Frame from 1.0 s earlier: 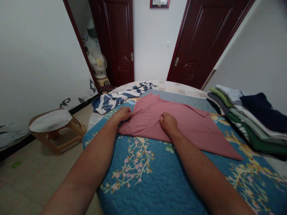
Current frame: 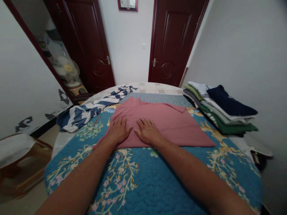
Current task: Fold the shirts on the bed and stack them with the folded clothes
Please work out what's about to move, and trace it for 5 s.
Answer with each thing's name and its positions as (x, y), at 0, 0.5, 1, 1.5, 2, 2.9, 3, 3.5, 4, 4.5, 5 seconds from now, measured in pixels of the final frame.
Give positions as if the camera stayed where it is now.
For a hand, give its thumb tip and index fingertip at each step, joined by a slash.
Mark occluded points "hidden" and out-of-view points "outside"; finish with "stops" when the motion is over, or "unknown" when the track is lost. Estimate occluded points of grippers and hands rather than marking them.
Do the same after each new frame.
pink shirt: (157, 124) (154, 125) (154, 125) (155, 125) (155, 126) (154, 126) (154, 127) (155, 128) (157, 128) (159, 127) (159, 130)
left hand: (131, 126)/(127, 119) (130, 126)/(126, 119) (129, 127)/(126, 119) (129, 125)/(124, 118) (125, 115)/(123, 111) (117, 108)/(114, 108) (119, 103)/(117, 104) (132, 101)/(130, 100) (131, 94)/(131, 94) (127, 94)/(127, 95) (124, 121)/(124, 120)
right hand: (135, 130)/(137, 121) (170, 113)/(171, 110) (178, 106)/(179, 104) (178, 107)/(178, 105) (177, 107)/(178, 104) (179, 104)/(181, 101) (179, 103)/(180, 101) (181, 103)/(182, 104) (183, 102)/(183, 105) (191, 104)/(190, 106) unknown

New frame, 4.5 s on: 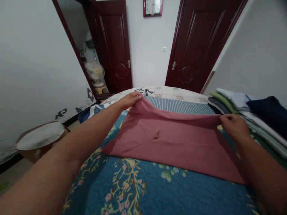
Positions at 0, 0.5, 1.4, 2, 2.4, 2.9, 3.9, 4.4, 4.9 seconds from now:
pink shirt: (175, 140) (174, 143) (173, 142) (171, 139) (168, 139) (169, 138) (171, 141) (172, 142) (173, 142)
left hand: (143, 98)/(143, 99) (136, 126)/(137, 125) (128, 131)/(129, 133) (144, 134)/(147, 132) (147, 127)/(149, 126) (149, 133)/(152, 130) (153, 132)/(156, 133) (127, 115)/(130, 111) (133, 115)/(134, 114)

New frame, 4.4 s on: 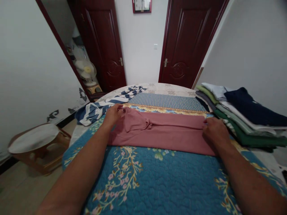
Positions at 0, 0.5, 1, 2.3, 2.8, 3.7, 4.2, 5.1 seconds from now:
left hand: (122, 110)/(124, 107) (127, 111)/(128, 110) (124, 107)/(125, 108) (128, 122)/(129, 117) (124, 123)/(125, 122) (129, 110)/(128, 106) (128, 110)/(126, 108) (128, 108)/(126, 107)
right hand: (207, 125)/(204, 123) (200, 128)/(197, 126) (201, 127)/(200, 127) (201, 127)/(199, 125) (199, 127)/(198, 125) (201, 116)/(200, 115) (202, 116)/(203, 119) (208, 114)/(207, 114)

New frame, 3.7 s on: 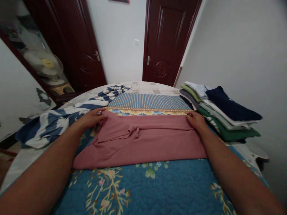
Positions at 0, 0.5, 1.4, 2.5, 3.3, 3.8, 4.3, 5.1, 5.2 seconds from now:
left hand: (108, 118)/(107, 111) (107, 117)/(104, 115) (108, 115)/(105, 114) (108, 117)/(106, 110) (126, 133)/(126, 134) (124, 129)/(120, 132) (123, 130)/(122, 132) (117, 134)/(121, 135) (116, 133)/(120, 135)
right hand: (187, 116)/(186, 115) (188, 116)/(189, 118) (193, 113)/(191, 113) (190, 112)/(189, 115) (187, 116)/(186, 113) (173, 123)/(172, 124) (175, 126)/(173, 126) stops

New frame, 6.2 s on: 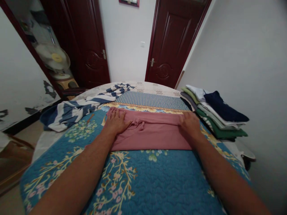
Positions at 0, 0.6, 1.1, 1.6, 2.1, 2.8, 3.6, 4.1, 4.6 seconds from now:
pink shirt: (152, 130) (155, 131) (154, 130) (156, 131) (157, 132) (158, 133) (156, 132) stops
left hand: (131, 121)/(124, 112) (134, 123)/(126, 113) (140, 126)/(136, 116) (134, 119)/(134, 113) (132, 120)/(125, 112) (131, 124)/(133, 119) (120, 124)/(122, 123) (113, 114)/(112, 110) (115, 112)/(114, 108)
right hand: (180, 119)/(182, 114) (143, 122)/(145, 116) (169, 120)/(172, 116) (152, 125)/(151, 115) (139, 137)/(137, 129) (141, 134)/(139, 128) (147, 124)/(144, 120) (146, 130)/(141, 128) (146, 129)/(143, 131)

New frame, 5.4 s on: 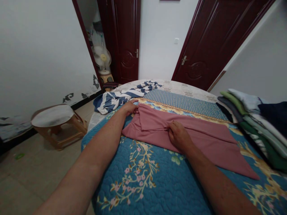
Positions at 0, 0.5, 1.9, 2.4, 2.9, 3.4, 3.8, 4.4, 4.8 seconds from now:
pink shirt: (182, 135) (182, 134) (179, 133) (178, 132) (178, 132) (175, 130) (180, 134) (177, 132) (174, 130)
left hand: (141, 108)/(139, 101) (141, 108)/(139, 99) (154, 121)/(158, 115) (158, 129)/(157, 127) (153, 126)/(153, 127) (159, 118)/(158, 117) (158, 121)/(158, 114) (157, 124)/(154, 113) (156, 126)/(154, 112)
right hand: (171, 129)/(167, 129) (168, 129)/(164, 125) (173, 126)/(171, 123) (182, 125)/(179, 124) (183, 126)/(180, 125) (183, 126)/(179, 125) (183, 127)/(180, 127) (187, 126)/(184, 125) (178, 121)/(182, 117)

